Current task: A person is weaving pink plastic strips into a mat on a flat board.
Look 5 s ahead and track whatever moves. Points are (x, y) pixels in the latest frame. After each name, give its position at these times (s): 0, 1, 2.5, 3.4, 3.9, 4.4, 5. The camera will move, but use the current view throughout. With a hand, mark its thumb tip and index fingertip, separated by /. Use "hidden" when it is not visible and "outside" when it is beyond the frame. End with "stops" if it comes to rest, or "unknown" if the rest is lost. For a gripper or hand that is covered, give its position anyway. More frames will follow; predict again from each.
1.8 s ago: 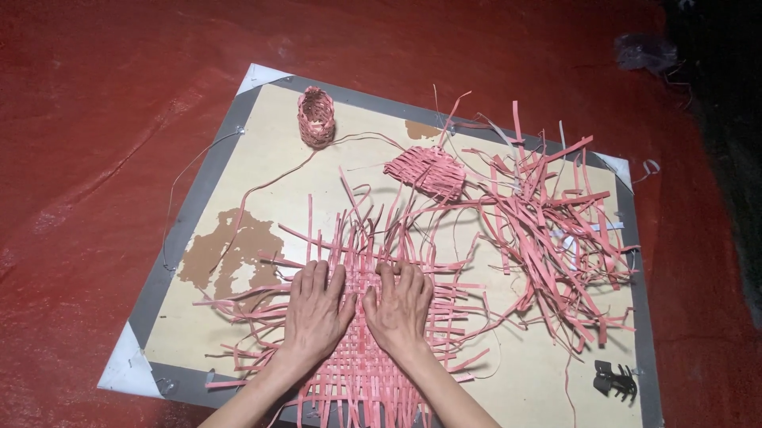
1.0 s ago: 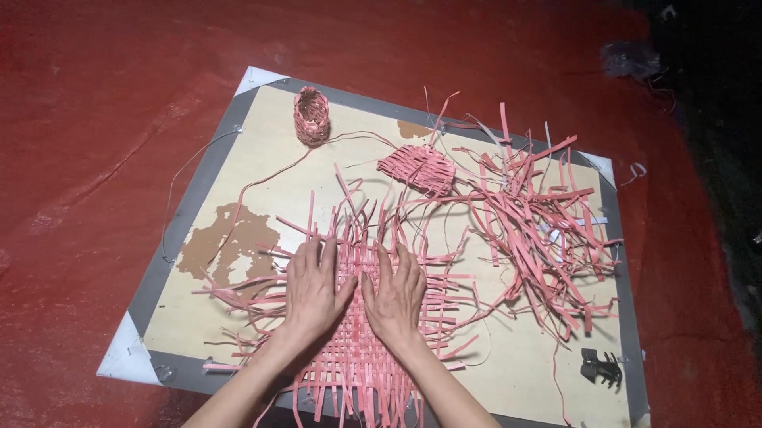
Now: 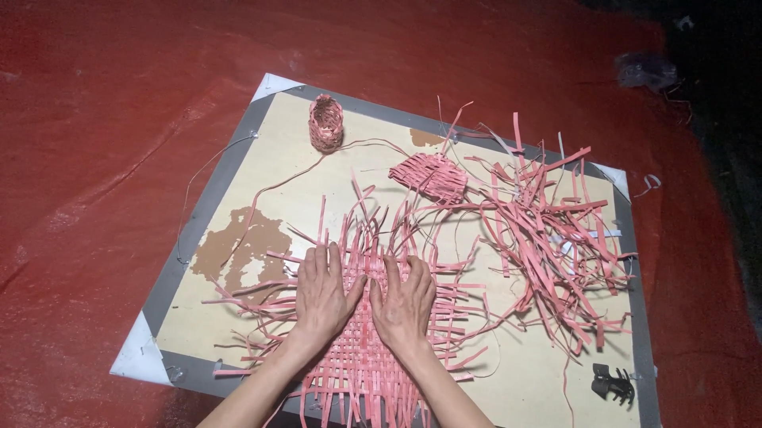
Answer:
large pink woven mat: (364, 323) (363, 323) (367, 326) (368, 325) (367, 326) (379, 335) (377, 330)
left hand: (365, 280)/(333, 250) (361, 279)/(351, 248) (355, 277)/(349, 263) (356, 277)/(350, 258) (355, 277)/(349, 262) (311, 273)/(330, 238) (383, 291)/(372, 253)
right hand: (377, 284)/(387, 259) (377, 283)/(389, 263) (379, 285)/(389, 266) (381, 279)/(392, 261) (381, 277)/(391, 263) (448, 277)/(443, 249) (389, 288)/(405, 255)

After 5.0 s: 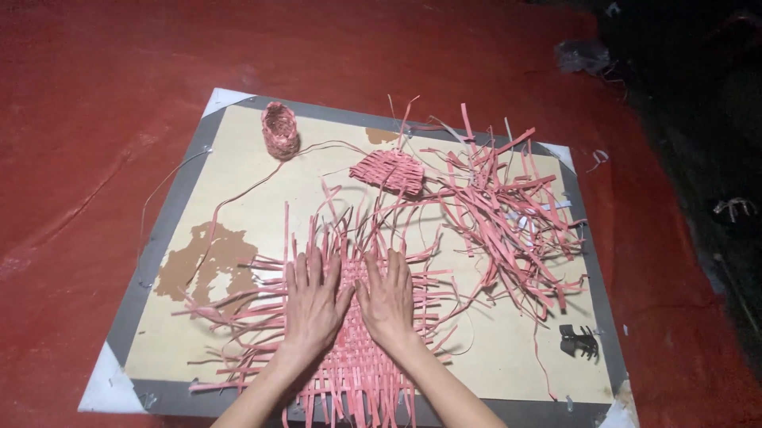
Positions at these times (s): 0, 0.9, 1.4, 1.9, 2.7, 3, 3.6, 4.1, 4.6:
left hand: (352, 286)/(337, 251) (349, 287)/(337, 254) (305, 285)/(300, 261) (318, 285)/(302, 258) (316, 285)/(304, 259) (317, 286)/(315, 255) (316, 286)/(317, 257) (314, 286)/(318, 266) (322, 286)/(319, 267)
right hand: (359, 283)/(370, 249) (361, 281)/(368, 255) (358, 284)/(360, 261) (355, 284)/(357, 258) (350, 272)/(363, 253) (353, 271)/(359, 253) (352, 272)/(354, 256) (355, 275)/(354, 265) (440, 255)/(425, 234)

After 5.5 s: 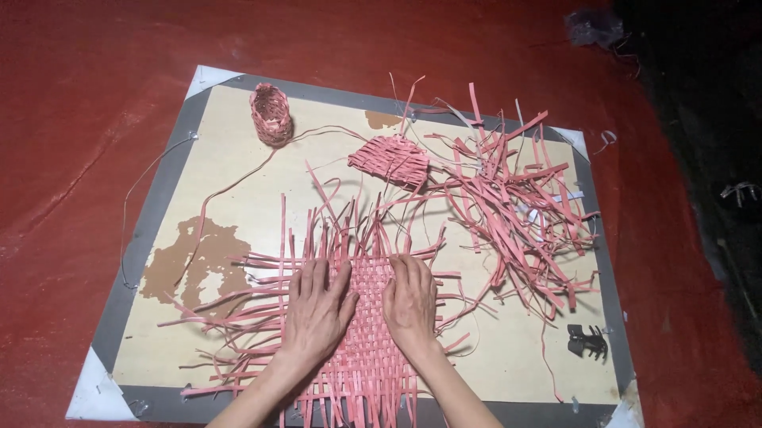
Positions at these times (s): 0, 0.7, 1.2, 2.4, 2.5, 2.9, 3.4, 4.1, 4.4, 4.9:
left hand: (356, 295)/(346, 258) (356, 295)/(345, 263) (357, 299)/(346, 271) (357, 297)/(343, 259) (356, 296)/(343, 258) (357, 299)/(338, 267) (350, 295)/(332, 264) (344, 285)/(316, 252) (345, 285)/(321, 251) (346, 286)/(325, 252)
right hand: (393, 281)/(394, 257) (395, 285)/(393, 266) (394, 289)/(382, 264) (385, 283)/(388, 260) (383, 283)/(388, 259) (405, 288)/(393, 264) (384, 277)/(388, 254) (387, 269)/(386, 260) (383, 272)/(385, 250) (372, 276)/(377, 246)

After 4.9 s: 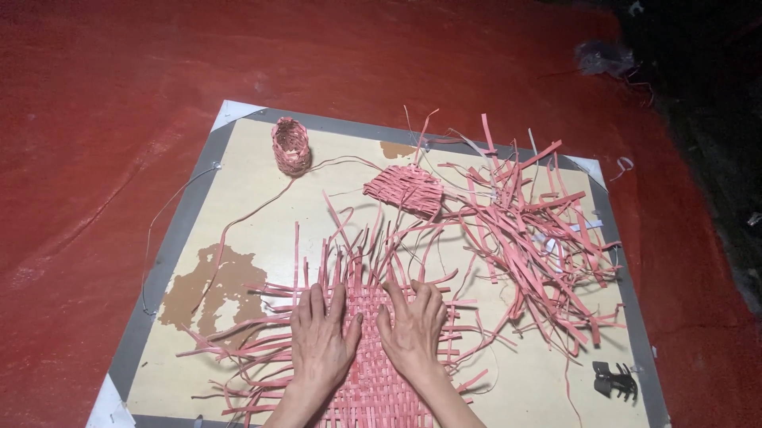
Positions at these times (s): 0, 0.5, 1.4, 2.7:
right hand: (386, 307)/(391, 276) (387, 306)/(390, 276) (367, 301)/(375, 284) (371, 298)/(375, 273)

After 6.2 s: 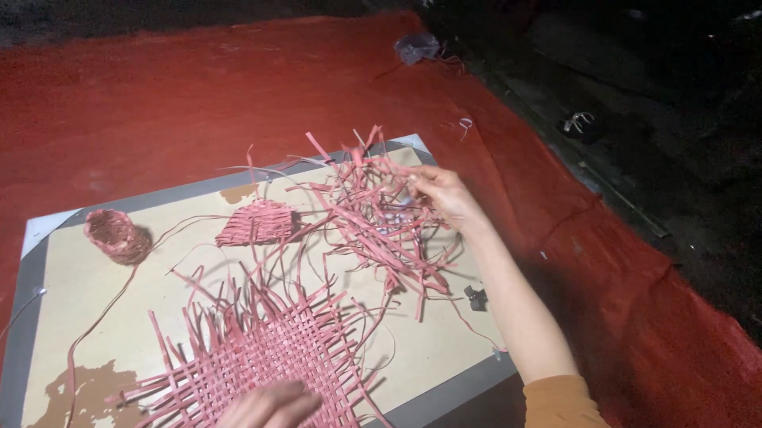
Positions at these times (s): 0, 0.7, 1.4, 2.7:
pile of loose pink strips: (375, 216) (384, 209) (384, 213) (314, 248)
single pink plastic strip: (452, 303) (442, 296) (519, 363) outside
left hand: outside/(328, 395) (394, 296)/(394, 237) (409, 285)/(395, 233) outside
right hand: (411, 181)/(401, 173) (457, 324)/(458, 328) (552, 399)/(558, 411) (327, 351)/(342, 360)

